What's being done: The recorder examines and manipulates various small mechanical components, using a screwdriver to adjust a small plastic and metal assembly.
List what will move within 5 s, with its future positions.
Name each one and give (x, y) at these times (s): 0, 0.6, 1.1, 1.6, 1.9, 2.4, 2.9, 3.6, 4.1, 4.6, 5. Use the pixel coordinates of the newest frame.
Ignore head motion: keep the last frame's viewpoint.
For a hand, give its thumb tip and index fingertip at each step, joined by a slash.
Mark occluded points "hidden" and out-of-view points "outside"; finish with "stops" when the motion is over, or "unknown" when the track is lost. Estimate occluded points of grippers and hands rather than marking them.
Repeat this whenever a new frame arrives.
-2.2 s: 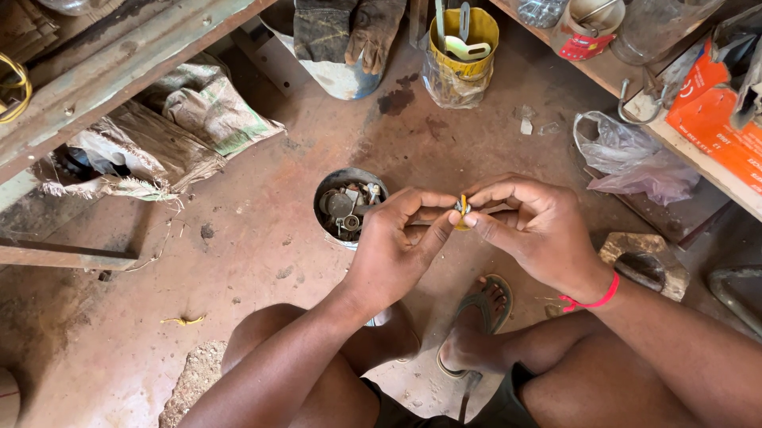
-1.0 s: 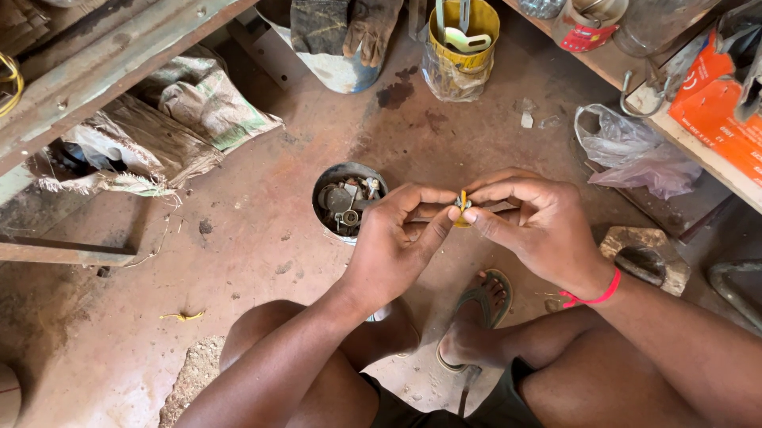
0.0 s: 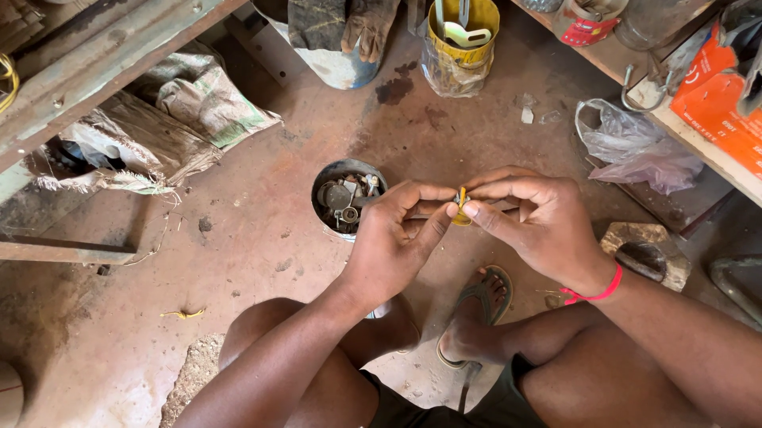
yellow P-shaped clamp: (461, 206) (460, 205) (456, 204) (459, 201) (456, 202) (458, 195) (459, 189) (458, 189) (457, 188) (450, 178) (449, 174)
small silver bolt: (467, 200) (466, 200) (469, 199) (476, 196) (470, 193) (474, 185) (475, 183) (471, 183) (471, 180) (487, 165) hidden
small metal nut: (456, 199) (455, 198) (449, 194) (436, 183) (428, 187) (424, 219) (415, 217) (411, 217) hidden hidden hidden
left hand: (452, 213)/(453, 196) (452, 212)/(452, 198) (449, 208)/(446, 194) (428, 189)/(442, 186) (421, 189)/(438, 184) (433, 197)/(451, 194) (453, 217)/(451, 213) (448, 217)/(449, 207) (447, 214)/(452, 204) (434, 203)/(445, 198) (437, 202)/(442, 194)
right hand: (474, 210)/(468, 198) (473, 213)/(468, 194) (473, 215)/(472, 195) (481, 211)/(480, 192) (478, 209)/(475, 190) (480, 198)/(476, 181) (478, 195)/(478, 181) (473, 194)/(474, 182) (474, 194)/(477, 182) (497, 171)/(489, 164) (460, 212)/(454, 208)

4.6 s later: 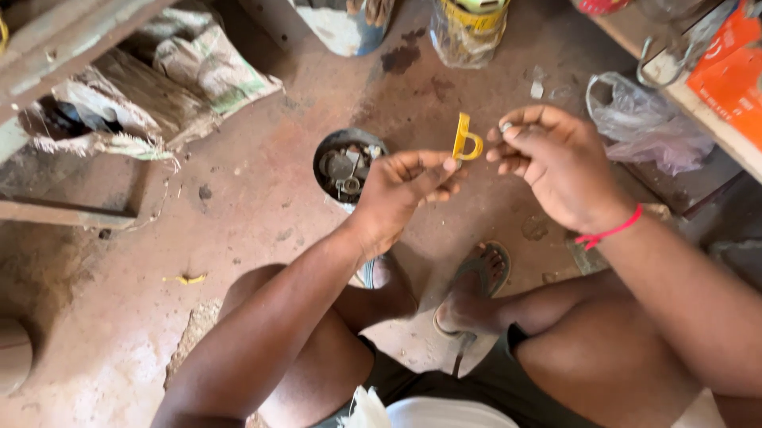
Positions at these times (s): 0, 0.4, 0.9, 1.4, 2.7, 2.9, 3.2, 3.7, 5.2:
yellow P-shaped clamp: (466, 140) (465, 135) (480, 129) (477, 130) (455, 123) (452, 123) (454, 126) (454, 133) (460, 140)
small silver bolt: (506, 126) hidden hidden hidden hidden hidden hidden (455, 163) (461, 170)
left hand: (447, 166)/(459, 161) (452, 164)/(457, 157) (463, 166)/(465, 146) (460, 163)/(464, 146) (445, 150)/(453, 150) (443, 148)/(450, 155) (447, 154)/(454, 157) (447, 159)/(453, 167) (452, 166)/(457, 170)
right hand: (516, 133)/(508, 125) (475, 175)/(469, 171) (475, 170)/(474, 166) (478, 162)/(479, 159) (458, 159)/(468, 155) (458, 157)/(465, 150) (464, 160)/(468, 146) (466, 164)/(469, 151) (493, 165)/(479, 159)

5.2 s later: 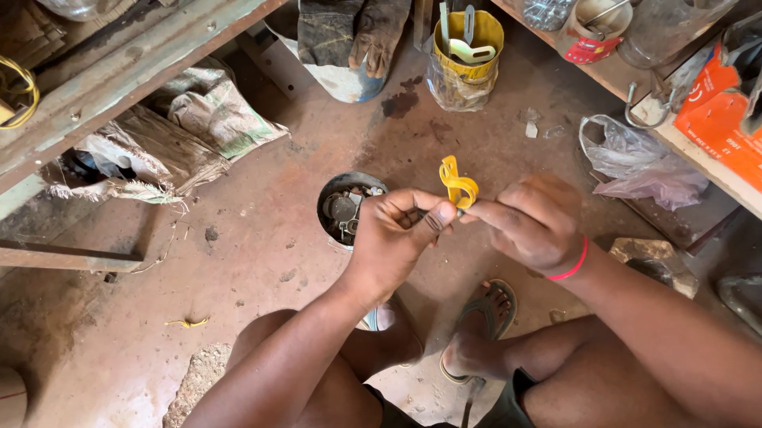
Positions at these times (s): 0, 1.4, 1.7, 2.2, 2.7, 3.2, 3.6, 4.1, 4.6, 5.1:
yellow P-shaped clamp: (457, 185) (454, 194) (453, 193) (454, 192) (455, 199) (478, 192) (489, 195) (498, 199) (503, 222) (490, 233)
left hand: (451, 209)/(455, 212) (448, 209)/(448, 188) (447, 209)/(447, 190) (447, 209)/(450, 187) (450, 215)/(451, 198) (397, 205)/(413, 179) (404, 205)/(406, 178) (428, 235)/(419, 217) (446, 254)/(440, 246) (455, 214)/(494, 218)
right hand: (488, 207)/(475, 203) (463, 204)/(460, 195) (463, 203)/(460, 196) (464, 202)/(461, 201) (465, 206)/(456, 209) (489, 193)/(482, 200) (500, 197)/(496, 201) (508, 199)/(505, 207) (506, 226)/(509, 233) (492, 237)/(500, 236)

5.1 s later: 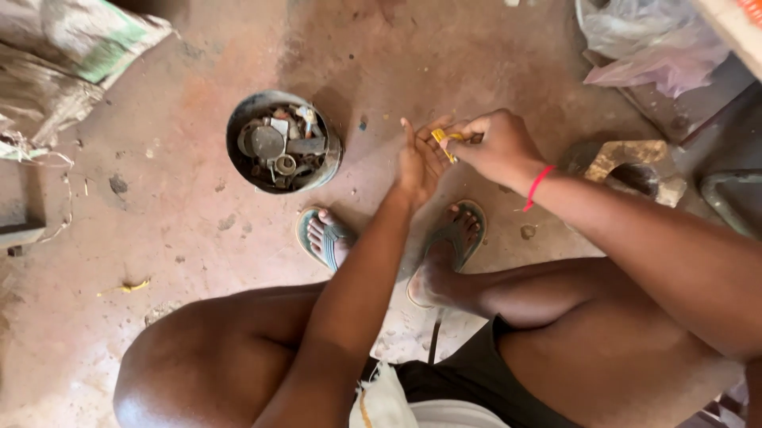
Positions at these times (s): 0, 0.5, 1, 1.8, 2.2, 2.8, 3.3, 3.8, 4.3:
yellow P-shaped clamp: (445, 141) (430, 141) (416, 147) (413, 138) (411, 133) hidden hidden (415, 138) (412, 136)
left hand: (403, 118)/(451, 117) (415, 118)/(438, 114) (401, 131)/(405, 135) (393, 129)/(400, 129) (392, 122)/(402, 120) (405, 137)/(412, 122) (393, 126)/(404, 114) (395, 123)/(404, 119) (391, 124)/(401, 119)
right hand: (448, 147)/(458, 143) (486, 120)/(474, 119) (429, 110)/(424, 105) (323, 126)/(319, 108) (297, 102)/(292, 85) (305, 130)/(309, 131) (326, 145)/(328, 137) (311, 139)/(329, 134) (300, 117)/(314, 120)

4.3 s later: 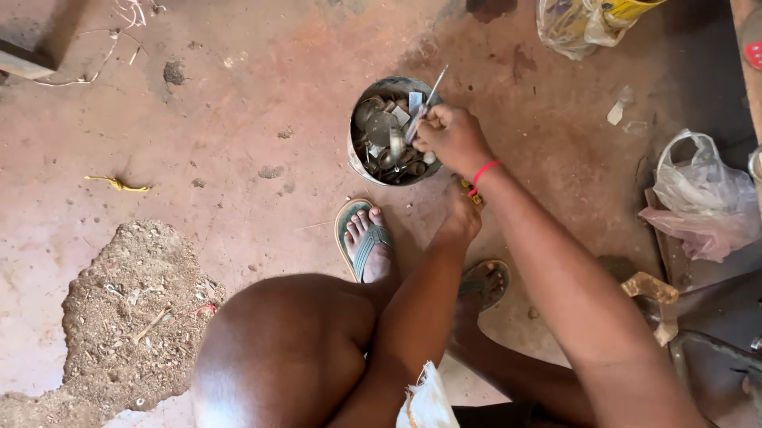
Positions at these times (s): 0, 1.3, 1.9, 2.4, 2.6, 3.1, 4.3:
yellow P-shaped clamp: (472, 191) (572, 170) (588, 169) (589, 169) (588, 168) (589, 171) (573, 172)
grey-handled screwdriver: (425, 107) (674, 261) (665, 255) (670, 253) (669, 252) (663, 254) (639, 244)
left hand: (458, 171)/(469, 172) (591, 165)/(584, 153) (610, 172)/(601, 157) (609, 175)/(599, 160) (610, 175)/(600, 161) (613, 183)/(601, 168) (593, 180)/(583, 176)
right hand: (416, 130)/(423, 139) (674, 276)/(675, 251) (660, 266)/(666, 245) (666, 266)/(673, 244) (666, 266)/(673, 244) (661, 267)/(665, 244) (630, 252)/(651, 250)

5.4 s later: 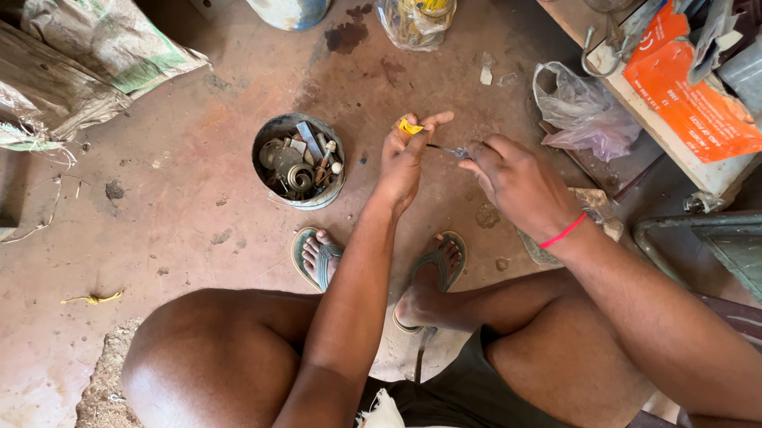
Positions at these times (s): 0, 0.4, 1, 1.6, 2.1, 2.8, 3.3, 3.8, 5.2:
yellow P-shaped clamp: (410, 128) (411, 129) (412, 133) (414, 139) (417, 147) (418, 144) (420, 146) (421, 146) (447, 141)
grey-handled screwdriver: (462, 153) (460, 155) (460, 157) (459, 163) (458, 174) (461, 168) (461, 170) (464, 169) (511, 154)
left hand: (430, 127)/(422, 126) (429, 127)/(423, 128) (430, 134)/(450, 125) (434, 141)/(450, 139) (433, 148)/(432, 148) (437, 147)/(441, 148) (441, 149)/(458, 155) (439, 148)/(435, 150) (445, 131)/(458, 129)
right hand: (463, 172)/(470, 152) (465, 176)/(469, 155) (474, 172)/(468, 160) (491, 181)/(465, 160) (462, 194)/(461, 172) (470, 178)/(473, 170) (464, 177)/(483, 171) (480, 184)/(473, 168) (519, 157)/(511, 144)

